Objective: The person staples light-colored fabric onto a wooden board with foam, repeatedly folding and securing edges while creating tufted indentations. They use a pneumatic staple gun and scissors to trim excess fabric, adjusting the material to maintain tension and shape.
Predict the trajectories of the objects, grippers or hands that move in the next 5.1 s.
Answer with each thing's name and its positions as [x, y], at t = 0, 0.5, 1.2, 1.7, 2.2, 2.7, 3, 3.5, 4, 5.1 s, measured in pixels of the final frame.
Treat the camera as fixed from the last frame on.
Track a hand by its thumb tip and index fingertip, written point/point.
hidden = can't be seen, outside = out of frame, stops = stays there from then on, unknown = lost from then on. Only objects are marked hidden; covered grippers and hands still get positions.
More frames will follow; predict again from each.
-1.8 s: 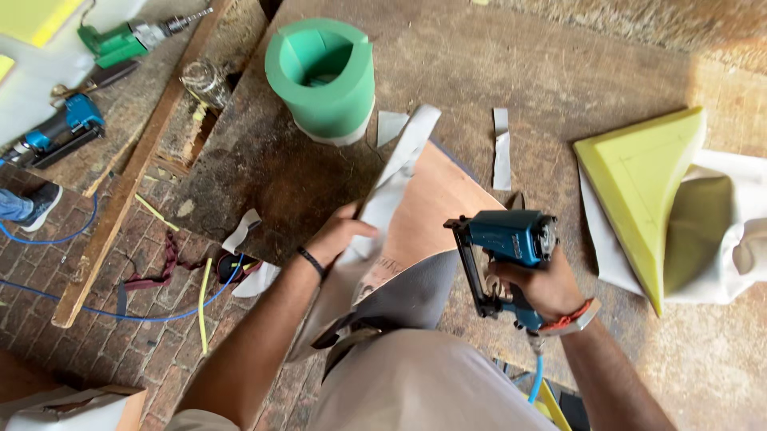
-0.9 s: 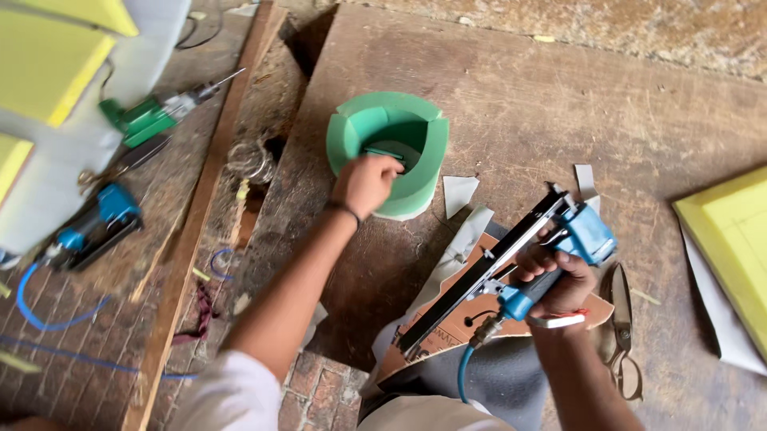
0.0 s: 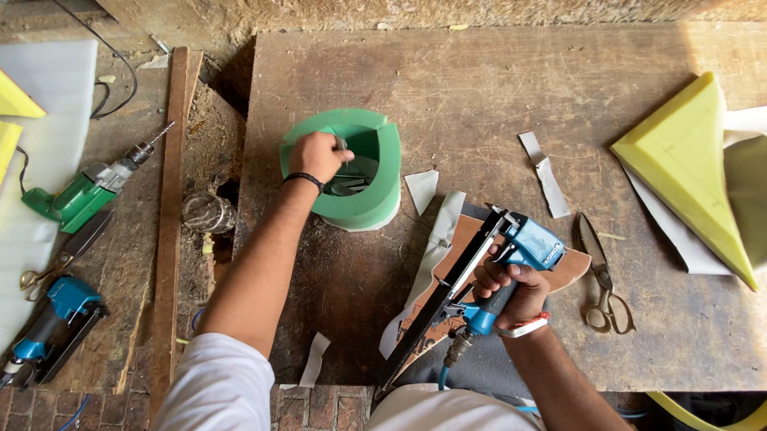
blue pneumatic staple gun: [506, 263] [544, 281] [608, 312] [618, 303] [498, 280] [545, 308] [566, 318] [531, 295] [610, 362] [610, 362]
wooden board with foam and light grey fabric: [461, 269] [461, 269] [461, 269] [461, 269] [461, 269] [477, 264] [477, 261] [492, 251] [569, 281] [570, 270]
strip of metal staples: [342, 147] [310, 132] [593, 318] hidden hidden hidden hidden hidden hidden hidden
left hand: [349, 156]/[343, 148] [313, 124]/[302, 116] [584, 343]/[574, 338] [537, 391]/[537, 357] [422, 294]/[457, 316] [418, 324]/[388, 300] [421, 329]/[409, 316] [454, 363]/[427, 363] [584, 374]/[586, 318] [590, 341]/[580, 285]
right hand: [513, 269]/[493, 251] [556, 292]/[531, 274] [626, 322]/[595, 305] [629, 304]/[600, 280] [507, 305]/[471, 282] [549, 342]/[548, 299] [569, 356]/[572, 311] [516, 317]/[518, 286] [590, 334]/[563, 319] [618, 327]/[599, 316]

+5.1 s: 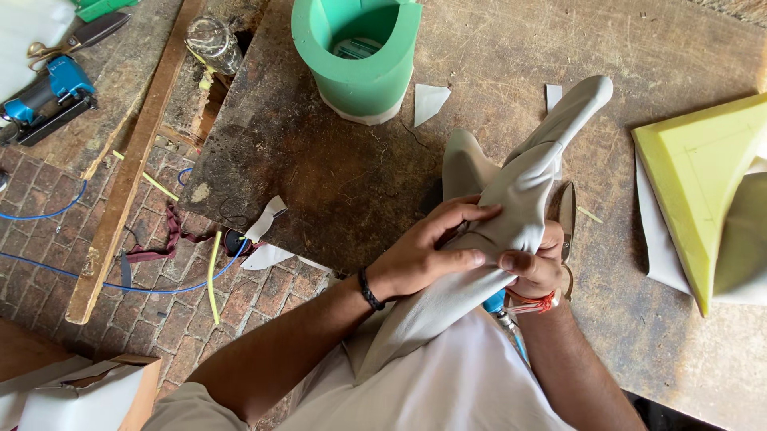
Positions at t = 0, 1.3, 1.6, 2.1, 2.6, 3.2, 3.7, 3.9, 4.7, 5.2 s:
blue pneumatic staple gun: [495, 303] [495, 303] [488, 268] [517, 277] [499, 284] [552, 239] [536, 216] [579, 216] [502, 249] [472, 247]
wooden board with foam and light grey fabric: [503, 215] [480, 206] [477, 208] [448, 203] [452, 208] [459, 217] [466, 192] [463, 191] [451, 200] [425, 197]
left hand: [477, 259]/[494, 212] [468, 223]/[466, 229] [458, 232]/[447, 233] [425, 237]/[404, 228] [425, 262]/[409, 237] [473, 208]/[460, 153] [462, 194]/[458, 135] [461, 198]/[463, 131] [443, 157]/[470, 149] [385, 284]/[378, 230]
right hand: [512, 263]/[500, 249] [472, 241]/[471, 241] [473, 303]/[491, 278] [501, 302]/[519, 269] [492, 332]/[492, 312] [541, 282]/[530, 245] [529, 253]/[530, 211] [562, 257]/[562, 219] [507, 294]/[506, 267] [474, 290]/[475, 245]

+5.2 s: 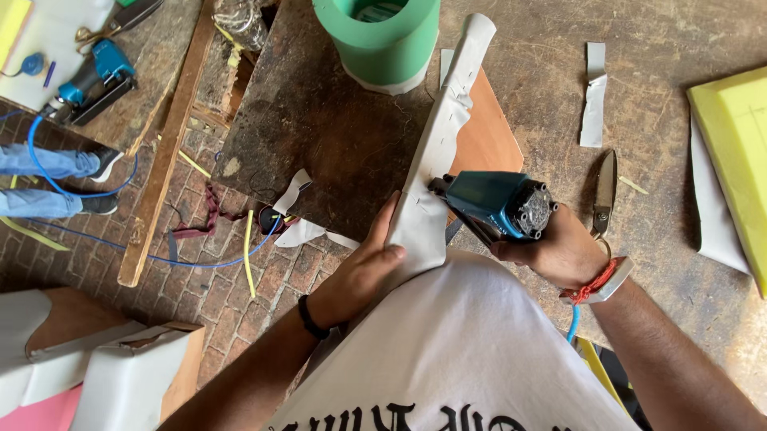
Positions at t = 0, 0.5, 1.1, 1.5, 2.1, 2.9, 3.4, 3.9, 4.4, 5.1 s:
blue pneumatic staple gun: [494, 208] [478, 235] [487, 245] [486, 257] [567, 233] [667, 293] stops
wooden board with foam and light grey fabric: [443, 156] [445, 155] [443, 165] [448, 163] [438, 162] [441, 170] [439, 174] [431, 172] [434, 158] [442, 145]
large brass-handled scissors: [603, 213] [603, 213] [603, 213] [603, 213] [603, 213] [603, 213] [614, 266] [526, 336] [516, 308] [501, 252]
left hand: [400, 243]/[395, 191] [400, 256]/[394, 192] [391, 198]/[424, 163] [409, 196]/[419, 166] [421, 196]/[426, 178] [469, 242]/[459, 235] [481, 267]/[487, 259] [477, 273]/[478, 270] [487, 262]/[489, 261] [504, 215]/[506, 212]
right hand: [496, 256]/[499, 210] [496, 284]/[506, 261] [499, 296]/[491, 256] [498, 315]/[477, 261] [554, 280]/[579, 272] [582, 272]/[591, 256] [566, 292]/[566, 292] [524, 367]/[556, 359] [517, 333]/[540, 329] [494, 283]/[514, 283]

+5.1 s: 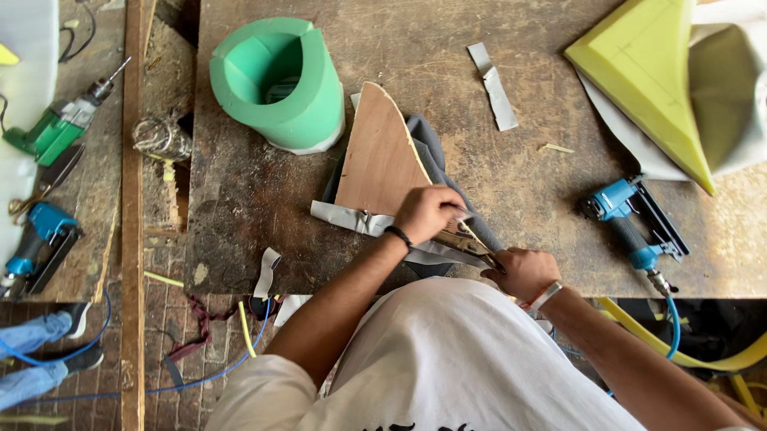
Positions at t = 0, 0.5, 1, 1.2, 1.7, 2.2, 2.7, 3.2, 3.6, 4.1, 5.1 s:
wooden board with foam and light grey fabric: [383, 174] [389, 163] [380, 161] [380, 161] [380, 161] [380, 161] [389, 148] [350, 178] [418, 175] [422, 177] [419, 196]
large brass-handled scissors: [470, 245] [441, 218] [468, 175] [436, 197] [392, 207] [506, 140] [508, 91] stops
long tapered light grey fabric strip: [458, 217] [379, 203] [311, 222] [338, 195] [375, 154] [224, 147] stops
left hand: [462, 211]/[462, 208] [368, 187]/[366, 186] [278, 201]/[276, 202] [311, 171]/[307, 167] [355, 142]/[352, 145] [341, 165]/[333, 151] [384, 90]/[377, 79] [345, 235]/[329, 234] [400, 280]/[398, 250] [385, 255]/[393, 246] [386, 284]/[399, 277]
right hand: [482, 274]/[500, 266] [469, 243]/[475, 228] [482, 226]/[505, 225] [460, 239]/[471, 213] [415, 243]/[427, 224] [501, 183]/[523, 192] [455, 157]/[471, 140] [415, 173]/[406, 164] [455, 269]/[456, 266] [426, 251]/[432, 233] [425, 280]/[435, 277]

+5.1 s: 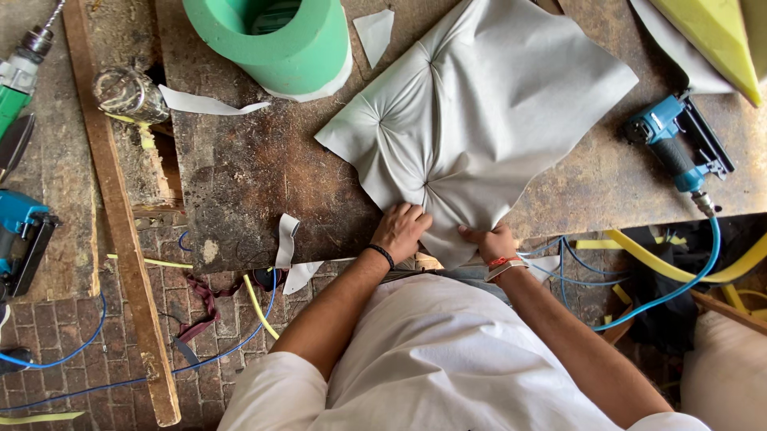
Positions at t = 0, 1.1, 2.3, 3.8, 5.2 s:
wooden board with foam and light grey fabric: [443, 132] [443, 94] [440, 95] [443, 102] [440, 93]
left hand: [413, 232]/[427, 224] [406, 138]/[407, 123] [428, 148]/[429, 142] [383, 129]/[379, 120] [413, 129]/[414, 100]
right hand: [457, 224]/[465, 219] [489, 125]/[483, 124] [443, 127]/[449, 128] [457, 135]/[464, 133] [426, 116]/[423, 131]

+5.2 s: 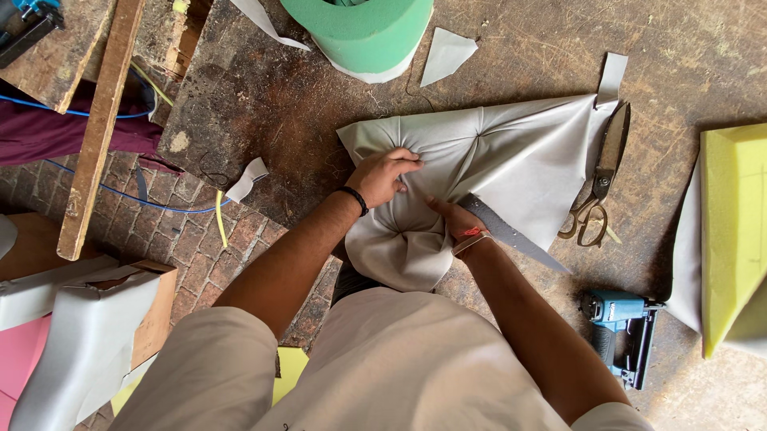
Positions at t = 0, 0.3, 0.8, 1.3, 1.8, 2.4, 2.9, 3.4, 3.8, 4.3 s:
wooden board with foam and light grey fabric: [453, 177] [454, 179] [453, 179] [451, 184] [455, 181] [454, 181] [454, 189] stops
left hand: [410, 187]/[428, 165] [419, 177]/[419, 173] [415, 172]/[420, 163] [379, 229]/[385, 199] [374, 223]/[377, 208] [381, 223]/[381, 202] [434, 202]/[453, 174] [426, 204]/[449, 178] [436, 184]/[431, 188] [444, 209]/[474, 198]
right hand: [423, 191]/[420, 193] [427, 193]/[423, 187] [430, 202]/[435, 203] [431, 202]/[444, 203] [432, 202]/[449, 206] [433, 203]/[462, 212] [452, 202]/[450, 195] [454, 216]/[466, 226] [450, 214]/[458, 217] [449, 213]/[455, 210]

